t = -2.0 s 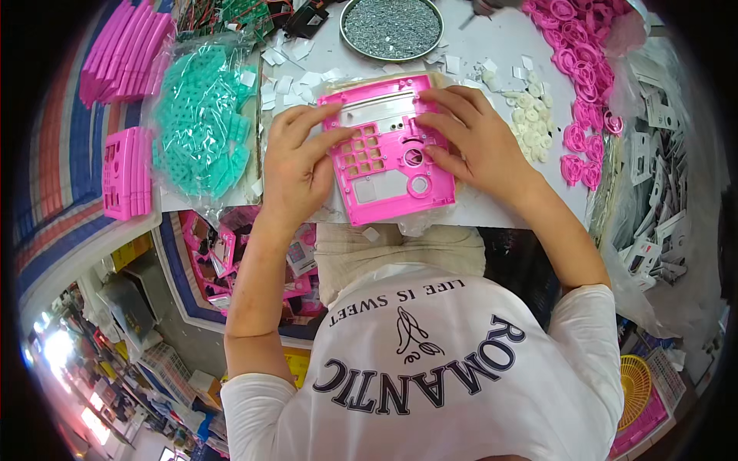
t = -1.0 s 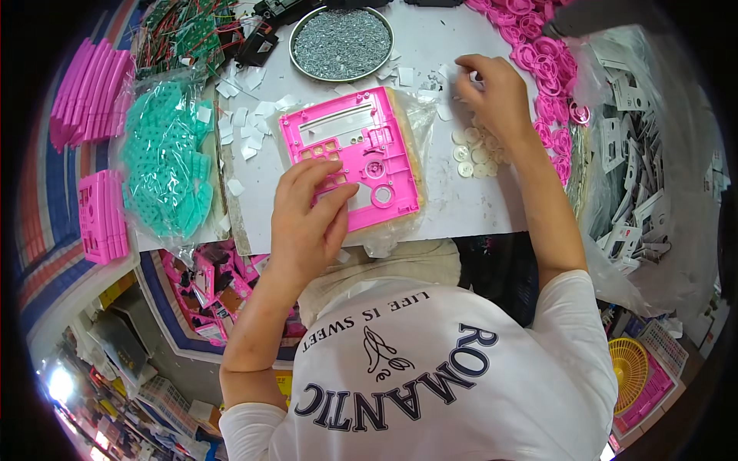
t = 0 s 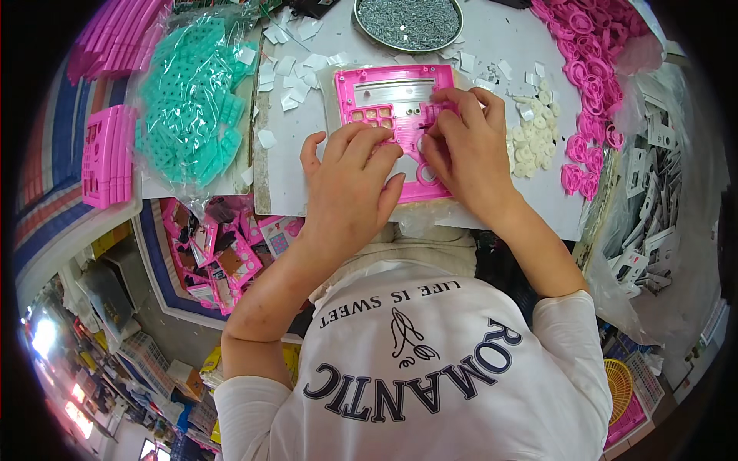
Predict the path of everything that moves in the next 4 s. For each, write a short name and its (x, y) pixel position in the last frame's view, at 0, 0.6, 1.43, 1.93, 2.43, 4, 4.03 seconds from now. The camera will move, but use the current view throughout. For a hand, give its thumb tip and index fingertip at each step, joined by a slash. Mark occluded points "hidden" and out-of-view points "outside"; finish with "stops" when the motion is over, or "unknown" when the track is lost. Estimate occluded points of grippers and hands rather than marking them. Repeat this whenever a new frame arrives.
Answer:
small white plastic disc: (433, 160) (427, 146) stops
grey electric screwdriver: (661, 67) (661, 67) (630, 120) (611, 212) (568, 124) hidden hidden
left hand: (396, 179)/(395, 153) (401, 29)/(387, 23) (439, 129)/(434, 117) (439, 199)/(434, 181) (424, 181)/(423, 155) (322, 186)/(317, 159) (321, 186)/(316, 158)
right hand: (434, 138)/(437, 129) (451, 127)/(473, 98) (609, 124)/(593, 65) (587, 259)/(578, 190) (471, 126)/(475, 105) (385, 144)/(385, 121) (382, 138)/(385, 114)

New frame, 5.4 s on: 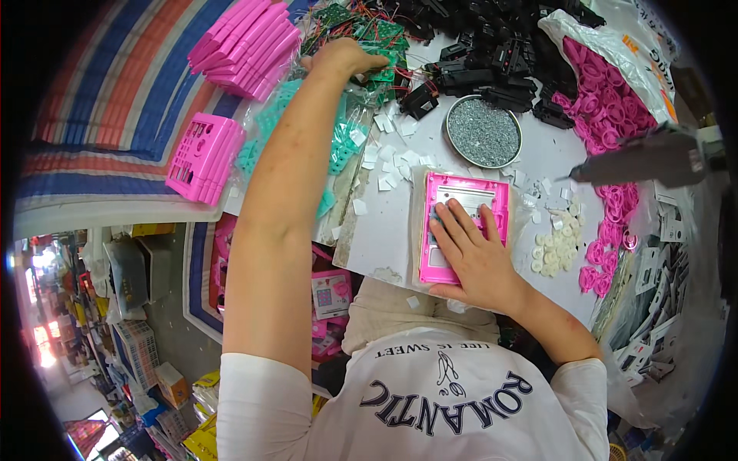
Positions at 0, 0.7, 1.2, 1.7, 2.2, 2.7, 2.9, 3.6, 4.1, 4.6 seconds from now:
teal rubber keypad: (437, 225) (449, 236) stops
brown circuit board with wires: hidden hidden (431, 91) (453, 98) (366, 143) (381, 163) (369, 179) (381, 203) (430, 290) (463, 294)
left hand: (374, 66)/(349, 61) (394, 73)/(386, 65) (419, 133)/(421, 122) (398, 100)/(404, 99) (340, 142)/(357, 119) (353, 156)/(384, 141) (342, 165)/(382, 145) (356, 189)/(383, 164) (420, 294)/(436, 264) (437, 318)/(443, 255)
right hand: (433, 291)/(437, 221) (446, 233)/(446, 216) (443, 90)/(442, 91) (459, 107)/(455, 84) (452, 202)/(447, 167) (429, 197)/(419, 164) (449, 207)/(448, 181) (445, 243)/(435, 207) (526, 350)/(530, 282) (478, 291)/(469, 271)

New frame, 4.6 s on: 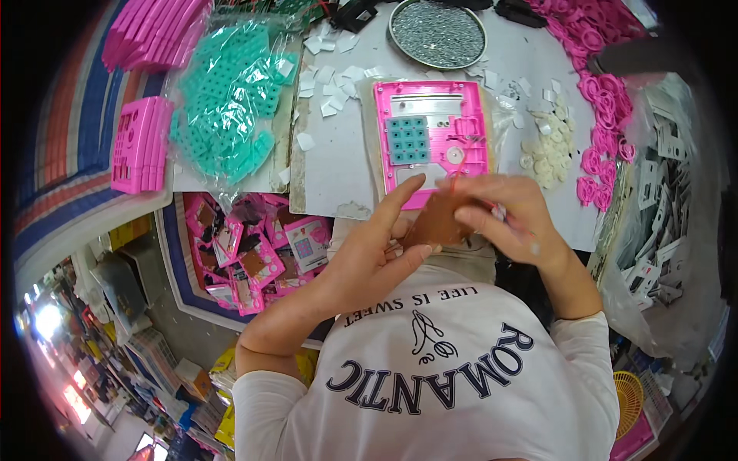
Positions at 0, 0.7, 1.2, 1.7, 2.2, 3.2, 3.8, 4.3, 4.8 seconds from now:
grey electric screwdriver: (632, 56) (632, 56) (632, 56) (632, 56) (632, 56) (632, 56) (640, 82) (577, 150) (570, 139)
brown circuit board with wires: (444, 219) (421, 144) (418, 139) (413, 136) (411, 137) (419, 133) (412, 140) stops
left hand: (419, 251)/(413, 175) (410, 233)/(386, 167) (377, 195)/(367, 163) (414, 207)/(409, 161) (410, 198)/(407, 164) (426, 131)/(417, 128) (415, 170)/(413, 168) (419, 176)/(413, 174) (416, 176)/(410, 175)
right hand: (462, 213)/(447, 189) (420, 131)/(414, 108) (418, 126)/(408, 102) (428, 178)/(420, 139) (429, 212)/(422, 164) (434, 203)/(423, 163) (644, 62)/(626, 32) (491, 159)/(477, 128) (470, 144)/(470, 128)

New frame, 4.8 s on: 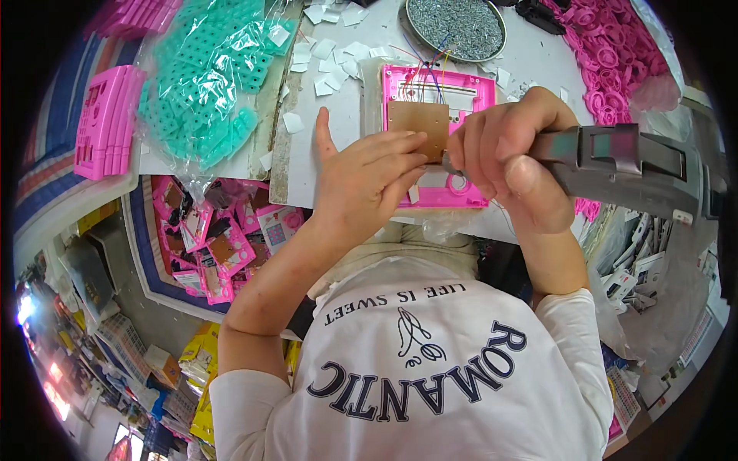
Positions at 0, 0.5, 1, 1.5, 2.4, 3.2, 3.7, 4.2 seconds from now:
grey electric screwdriver: (594, 164) (582, 121) (618, 174) (615, 163) (576, 185) (550, 94) (533, 75) (649, 80)
left hand: (415, 173)/(410, 171) (418, 170)/(411, 174) (428, 163)/(424, 161) (445, 82)/(437, 76) (445, 12)/(444, 11) (398, 157)/(371, 115) (418, 206)/(404, 186) (408, 186)/(403, 185)
right hand: (521, 165)/(515, 142) (488, 101)/(498, 101) (591, 199)/(569, 152) (579, 170)/(559, 139) (492, 196)/(494, 170) (477, 97)/(468, 93) (445, 100)/(436, 68) (486, 172)/(495, 124)

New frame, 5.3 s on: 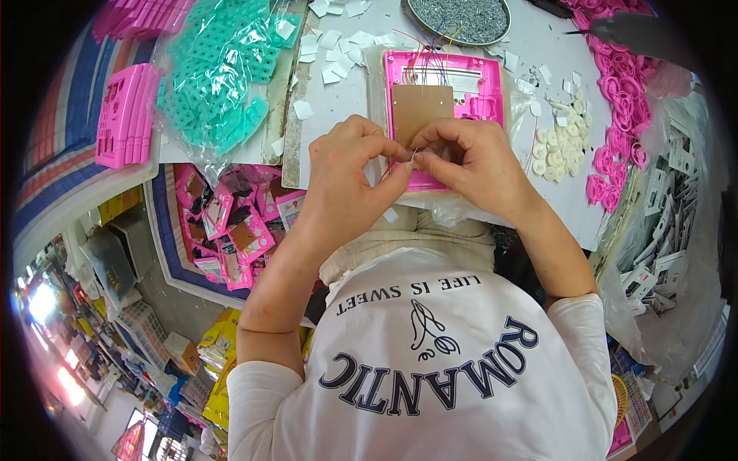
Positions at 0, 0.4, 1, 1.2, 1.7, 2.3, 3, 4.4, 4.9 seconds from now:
left hand: (399, 166)/(398, 155) (403, 167)/(401, 163) (401, 164)/(400, 160) (402, 157)/(401, 150) (413, 152)/(412, 149) (418, 146)/(424, 130) (410, 142)/(407, 120) (379, 172)/(374, 154) (368, 164)/(370, 151)
right hand: (423, 160)/(419, 150) (423, 165)/(420, 154) (424, 162)/(422, 150) (426, 161)/(427, 146) (436, 167)/(436, 158) (430, 175)/(426, 164) (425, 173)/(419, 162) (421, 191)/(408, 156) (430, 192)/(423, 167)

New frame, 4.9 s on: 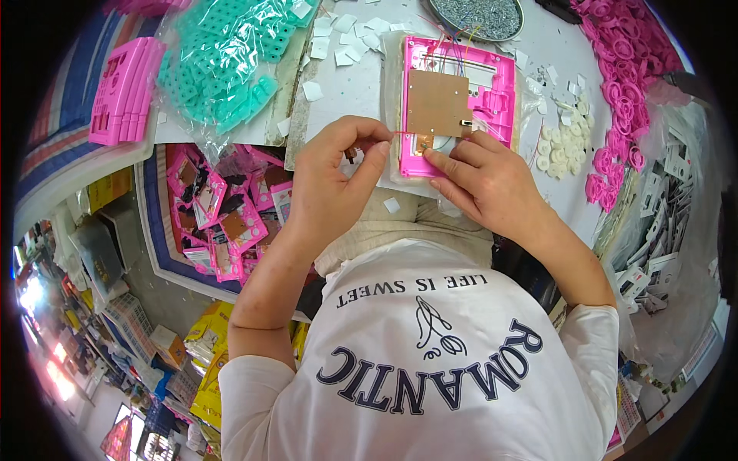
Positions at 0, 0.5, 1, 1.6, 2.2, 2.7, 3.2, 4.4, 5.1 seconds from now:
left hand: (379, 148)/(382, 136) (418, 153)/(426, 112) (398, 141)/(415, 103) (402, 178)/(419, 149) (420, 197)/(445, 157) (455, 213)/(477, 177) (451, 123)/(453, 105) (453, 64)/(450, 51) (455, 79)/(455, 69)
right hand: (438, 181)/(433, 155) (438, 186)/(430, 152) (488, 132)/(489, 110) (482, 183)/(486, 173) (482, 183)/(486, 170) (493, 214)/(490, 180) (462, 66)/(474, 70) (474, 70)/(475, 54) (476, 121)/(478, 116)

